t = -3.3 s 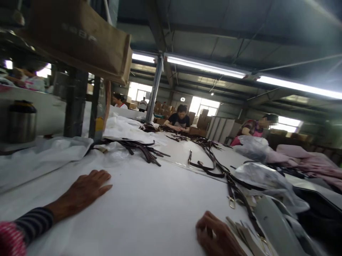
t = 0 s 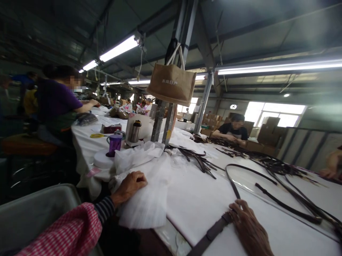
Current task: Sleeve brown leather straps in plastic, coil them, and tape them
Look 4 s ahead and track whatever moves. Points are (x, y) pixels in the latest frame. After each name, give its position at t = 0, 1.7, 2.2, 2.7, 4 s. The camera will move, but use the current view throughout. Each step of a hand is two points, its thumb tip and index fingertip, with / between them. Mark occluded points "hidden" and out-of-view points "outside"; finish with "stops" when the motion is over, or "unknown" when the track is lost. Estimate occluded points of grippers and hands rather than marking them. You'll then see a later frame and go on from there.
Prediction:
brown leather strap with metal clasps: (236, 193) (231, 180) stops
left hand: (146, 182)/(145, 185) (182, 188)/(177, 182) (180, 187)/(179, 185) (183, 188)/(177, 183) (178, 184)/(180, 187)
right hand: (233, 211)/(229, 209) (171, 147)/(174, 152) unknown

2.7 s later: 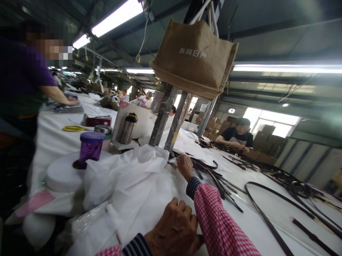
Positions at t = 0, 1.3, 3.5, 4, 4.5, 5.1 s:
left hand: (203, 241)/(191, 228) (202, 247)/(205, 255) unknown

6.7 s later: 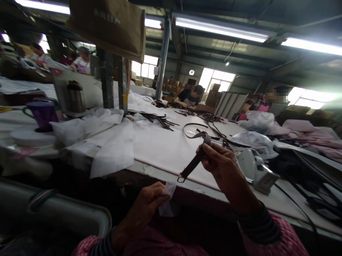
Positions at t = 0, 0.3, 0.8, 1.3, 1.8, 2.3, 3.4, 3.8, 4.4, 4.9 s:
brown leather strap with metal clasps: (197, 135) (195, 134) (191, 136) (191, 140) (187, 146) (187, 150) (191, 150) (194, 155) (198, 147) (211, 144)
long translucent plastic sleeve: (168, 199) (167, 196) (165, 194) (166, 196) (164, 192) (155, 204) (166, 190) (172, 193) (169, 201) (180, 206)
left hand: (170, 195)/(173, 203) (167, 198)/(169, 205) (168, 193)/(167, 200) (166, 182)/(167, 194) (167, 174)/(167, 184) (156, 185)/(156, 194) (175, 192)/(174, 189) (178, 200)/(175, 206) (191, 190)/(185, 193) (203, 199)/(199, 201)
right hand: (203, 145)/(201, 150) (195, 142)/(194, 148) (187, 147)/(186, 153) (185, 158)/(183, 163) (175, 175)/(171, 178) (182, 171)/(181, 175) (189, 164)/(187, 168) (187, 181)/(183, 181) (189, 153)/(188, 158) (203, 159)/(199, 161)

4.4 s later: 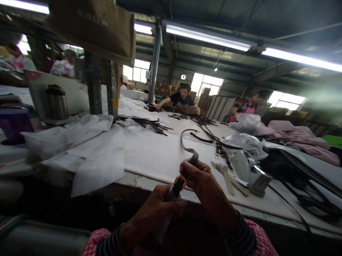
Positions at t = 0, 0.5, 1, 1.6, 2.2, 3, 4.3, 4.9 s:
brown leather strap with metal clasps: (193, 153) (213, 150) (216, 157) (218, 143) (214, 141) (194, 150) (208, 83) (189, 111)
long translucent plastic sleeve: (164, 219) (177, 225) (175, 215) (171, 194) (176, 193) (164, 189) (188, 160) (185, 124)
left hand: (188, 203)/(181, 206) (202, 215)/(198, 217) (203, 186)/(204, 187) (194, 195)/(186, 194) (212, 178)/(195, 186) (190, 163)/(174, 183) (255, 11)/(219, 67) outside/(239, 23)
right hand: (185, 163)/(184, 167) (200, 170)/(196, 172) (198, 166)/(198, 175) (202, 152)/(200, 155) (224, 123)/(210, 129) (203, 124)/(179, 128) (234, 21)/(198, 42) unknown

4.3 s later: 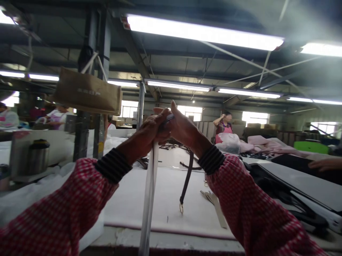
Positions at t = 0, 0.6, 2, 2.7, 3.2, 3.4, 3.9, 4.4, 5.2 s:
brown leather strap with metal clasps: (167, 132) (149, 157) (148, 179) (174, 185) (181, 219) (178, 228) (168, 208) (156, 221) (153, 251)
long translucent plastic sleeve: (150, 196) (147, 167) (146, 188) (200, 214) (197, 228) (191, 233) (179, 205) (156, 225) (153, 253)
left hand: (172, 107)/(165, 128) (170, 91)/(169, 109) (161, 58)/(168, 87) (150, 148)/(153, 155) (163, 231)/(157, 248) (157, 249)/outside (149, 232)/outside (163, 204)/(167, 204) (157, 247)/(160, 243)

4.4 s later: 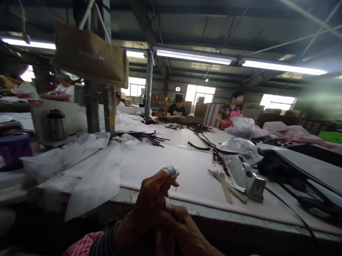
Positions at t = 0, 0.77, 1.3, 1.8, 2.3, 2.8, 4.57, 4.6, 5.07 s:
brown leather strap with metal clasps: (168, 192) (165, 215) (164, 213) (167, 219) (166, 221) (160, 234) (171, 212) (172, 214) (174, 208)
long translucent plastic sleeve: (168, 196) (165, 217) (164, 211) (167, 216) (165, 218) (158, 231) (173, 214) (175, 215) (177, 208)
left hand: (175, 178)/(179, 178) (168, 212)/(171, 209) (169, 223)/(174, 221) (170, 230)/(171, 235) (169, 243)/(168, 242) outside/(167, 252) unknown
right hand: (159, 213)/(155, 230) (164, 246)/(164, 255) outside (162, 248)/outside outside outside (179, 243)/(179, 225) (183, 241)/(180, 217) (180, 199)/(182, 205)

